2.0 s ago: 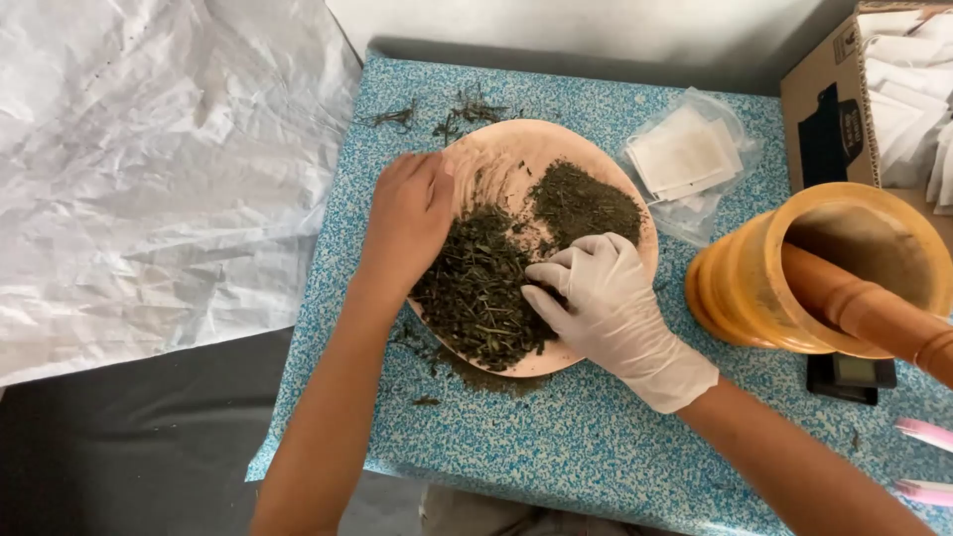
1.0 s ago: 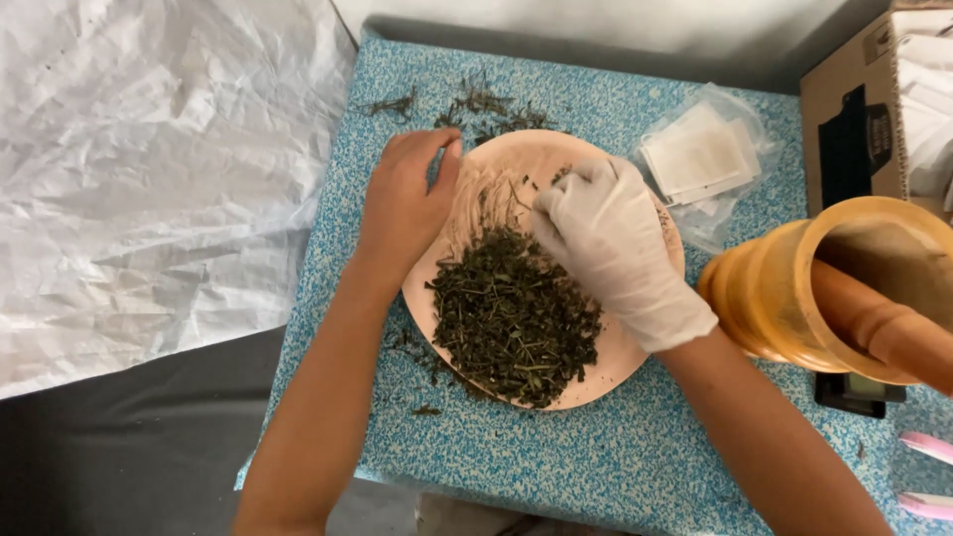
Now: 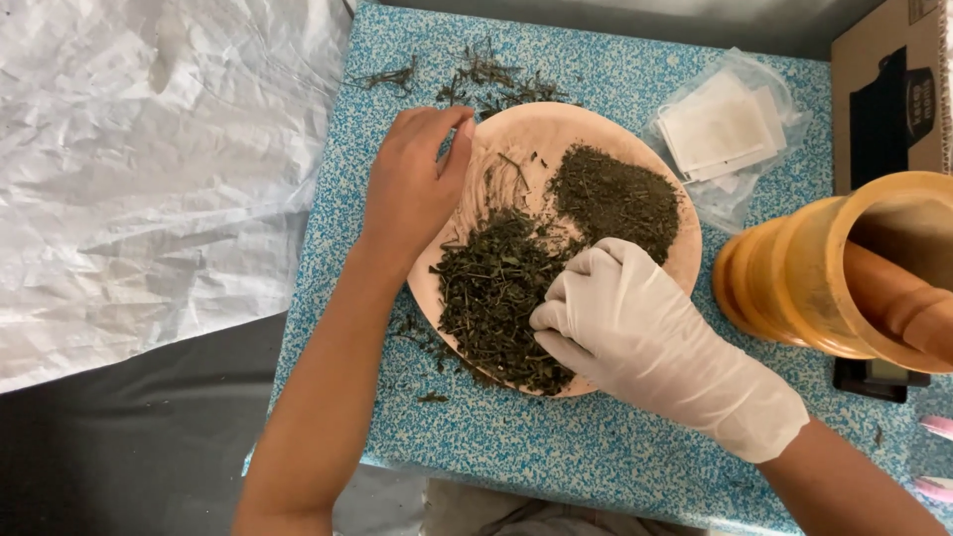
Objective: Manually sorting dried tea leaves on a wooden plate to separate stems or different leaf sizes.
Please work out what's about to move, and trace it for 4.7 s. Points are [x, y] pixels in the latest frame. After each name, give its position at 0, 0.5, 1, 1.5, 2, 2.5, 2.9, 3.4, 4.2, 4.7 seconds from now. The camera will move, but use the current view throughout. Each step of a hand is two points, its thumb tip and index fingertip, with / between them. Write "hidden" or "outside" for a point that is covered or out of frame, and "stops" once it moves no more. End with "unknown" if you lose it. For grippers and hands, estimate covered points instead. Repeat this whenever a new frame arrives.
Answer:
pile of coarse dried tea leaves: [502, 302] [511, 304] [511, 304] [513, 303] [521, 301] [514, 303] [514, 302] [512, 303] [503, 304] [503, 293]
left hand: [470, 128]/[472, 114] [474, 131]/[477, 79] [464, 122]/[464, 76] stops
right hand: [533, 328]/[550, 325] [547, 185]/[556, 185] [539, 277]/[550, 275] [549, 344]/[560, 350] [541, 172]/[562, 206] [554, 332]/[552, 306] [552, 317]/[561, 310] [566, 312]/[574, 310] [535, 280]/[556, 329] [499, 363]/[535, 315]

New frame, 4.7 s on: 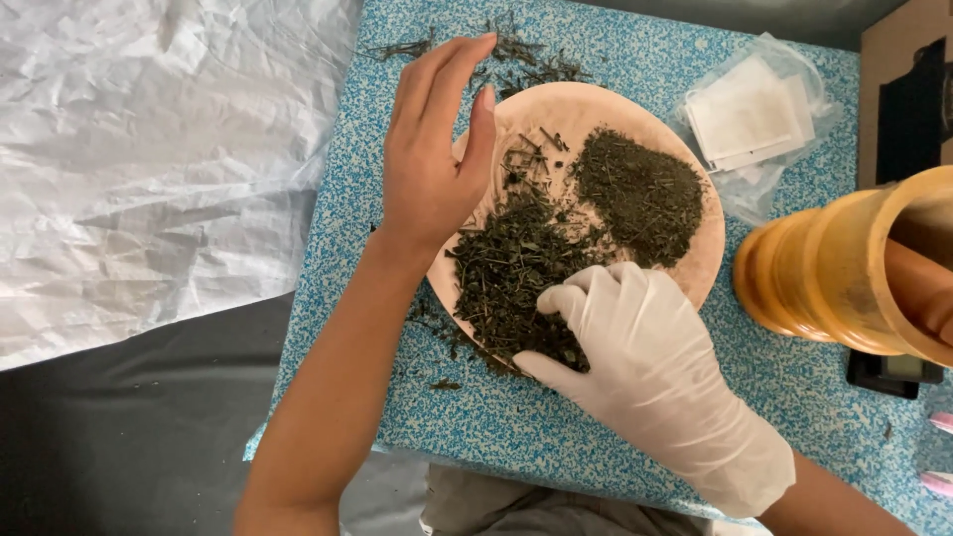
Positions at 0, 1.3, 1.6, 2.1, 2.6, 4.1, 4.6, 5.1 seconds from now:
pile of coarse dried tea leaves: [523, 280] [525, 290] [523, 284] [531, 295] stops
right hand: [516, 352]/[556, 304] [552, 309]/[544, 290] [517, 339]/[528, 308] [539, 220]/[605, 291] [577, 248]/[565, 250] [540, 261]/[543, 244] [544, 242]/[552, 239] [564, 167]/[558, 192]

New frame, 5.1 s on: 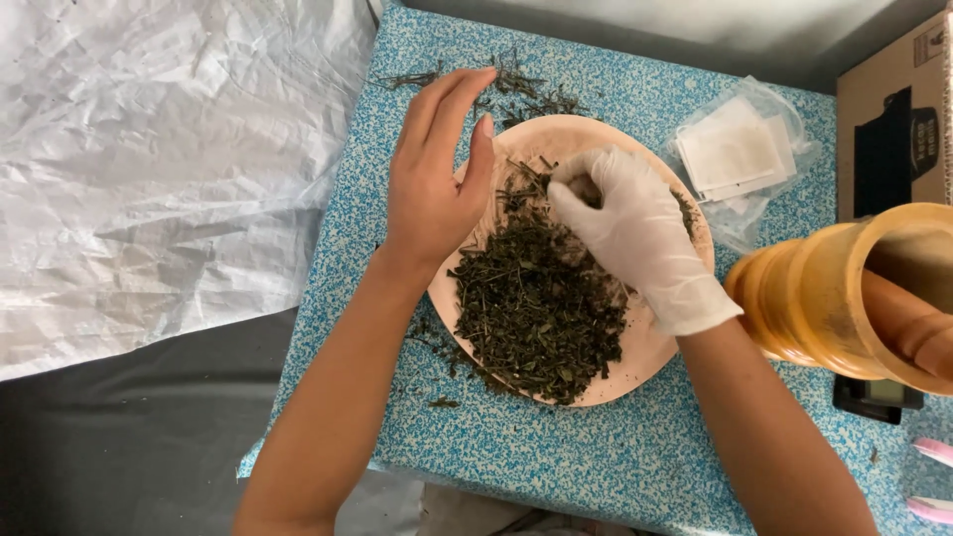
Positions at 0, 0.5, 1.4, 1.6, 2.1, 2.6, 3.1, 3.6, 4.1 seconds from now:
right hand: [561, 194]/[556, 217] [505, 275]/[507, 269] [524, 229]/[542, 241] [505, 263]/[504, 255] [502, 237]/[516, 247] [518, 260]/[539, 262] [524, 208]/[521, 220] [489, 268]/[530, 266] [530, 202]/[532, 211]

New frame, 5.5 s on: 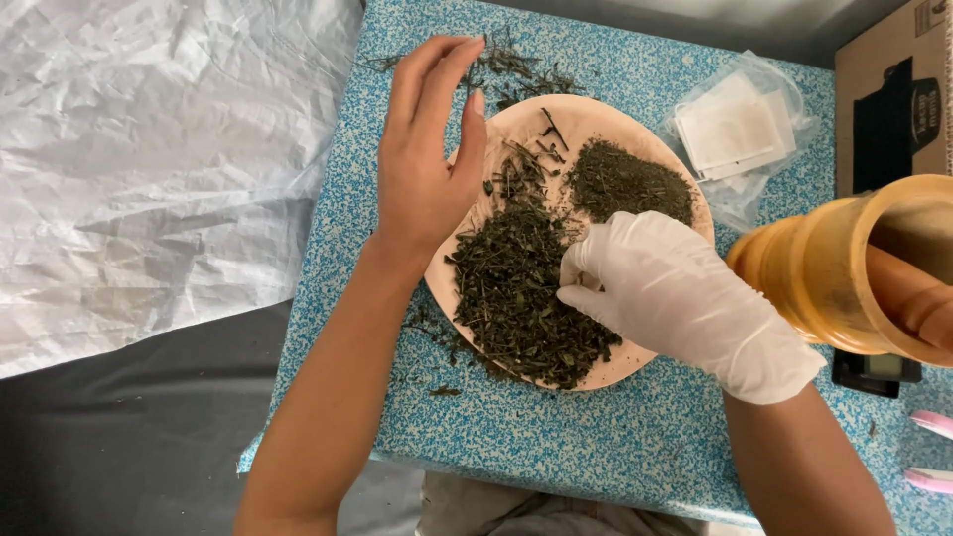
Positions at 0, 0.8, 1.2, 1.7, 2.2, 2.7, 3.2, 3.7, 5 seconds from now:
right hand: [567, 292]/[584, 292] [581, 282]/[598, 299] [596, 288]/[612, 293] [603, 285]/[614, 287] [603, 269]/[610, 281] [602, 277]/[604, 283] [603, 278]/[613, 294] [584, 240]/[594, 250] [599, 262]/[600, 273]

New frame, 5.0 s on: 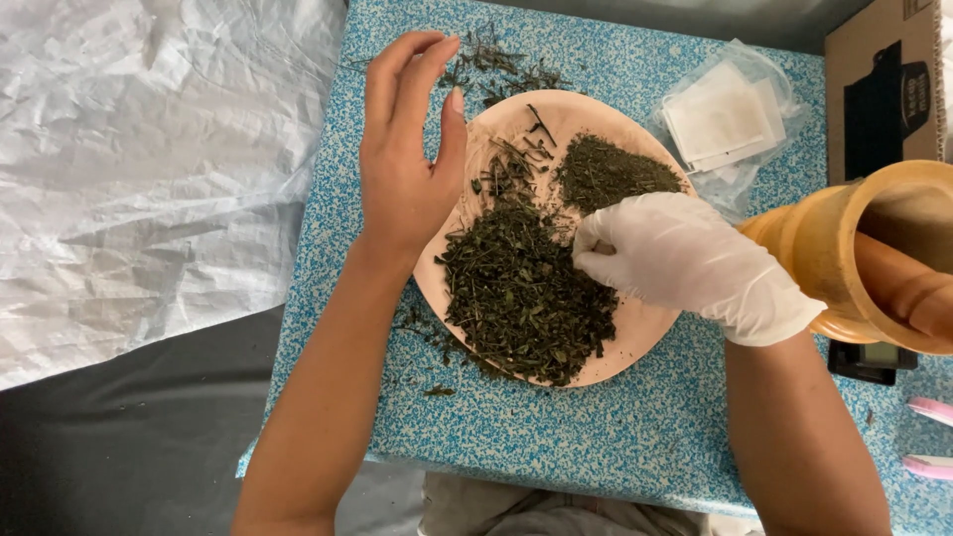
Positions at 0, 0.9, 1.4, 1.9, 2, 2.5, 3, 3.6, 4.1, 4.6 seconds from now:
right hand: [590, 259]/[592, 270] [553, 188]/[548, 188] [506, 246]/[517, 244] [522, 188]/[532, 164] [492, 245]/[499, 240] [479, 290]/[480, 269] [528, 167]/[526, 169] [474, 359]/[460, 339] [458, 321]/[486, 332] [555, 171]/[549, 143]

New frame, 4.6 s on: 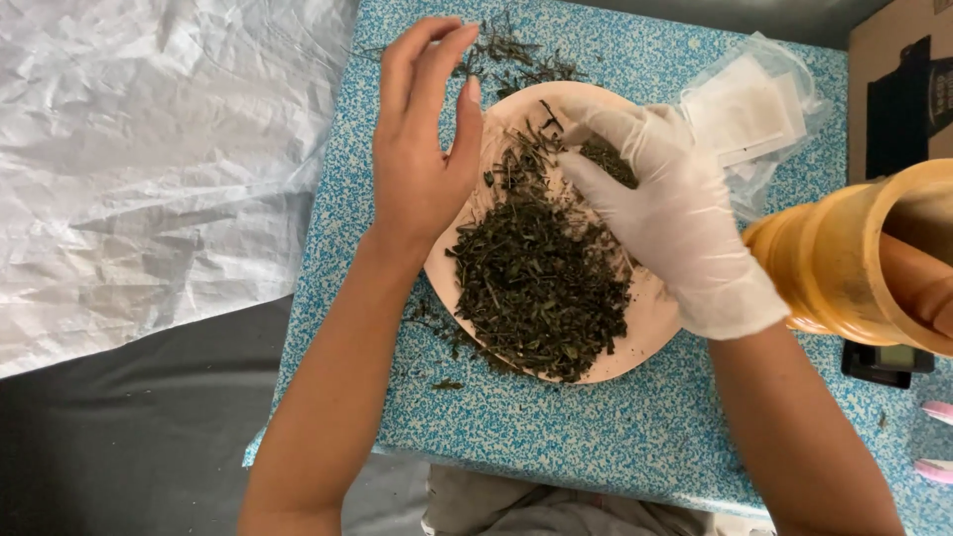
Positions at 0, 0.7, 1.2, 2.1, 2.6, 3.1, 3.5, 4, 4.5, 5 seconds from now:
right hand: [572, 164]/[567, 134] [572, 358]/[570, 266] [578, 308]/[579, 267] [628, 303]/[611, 277] [603, 330]/[594, 314] [602, 329]/[601, 317] [608, 324]/[605, 301] [557, 168]/[551, 155] [611, 249]/[600, 224] [611, 330]/[603, 308]

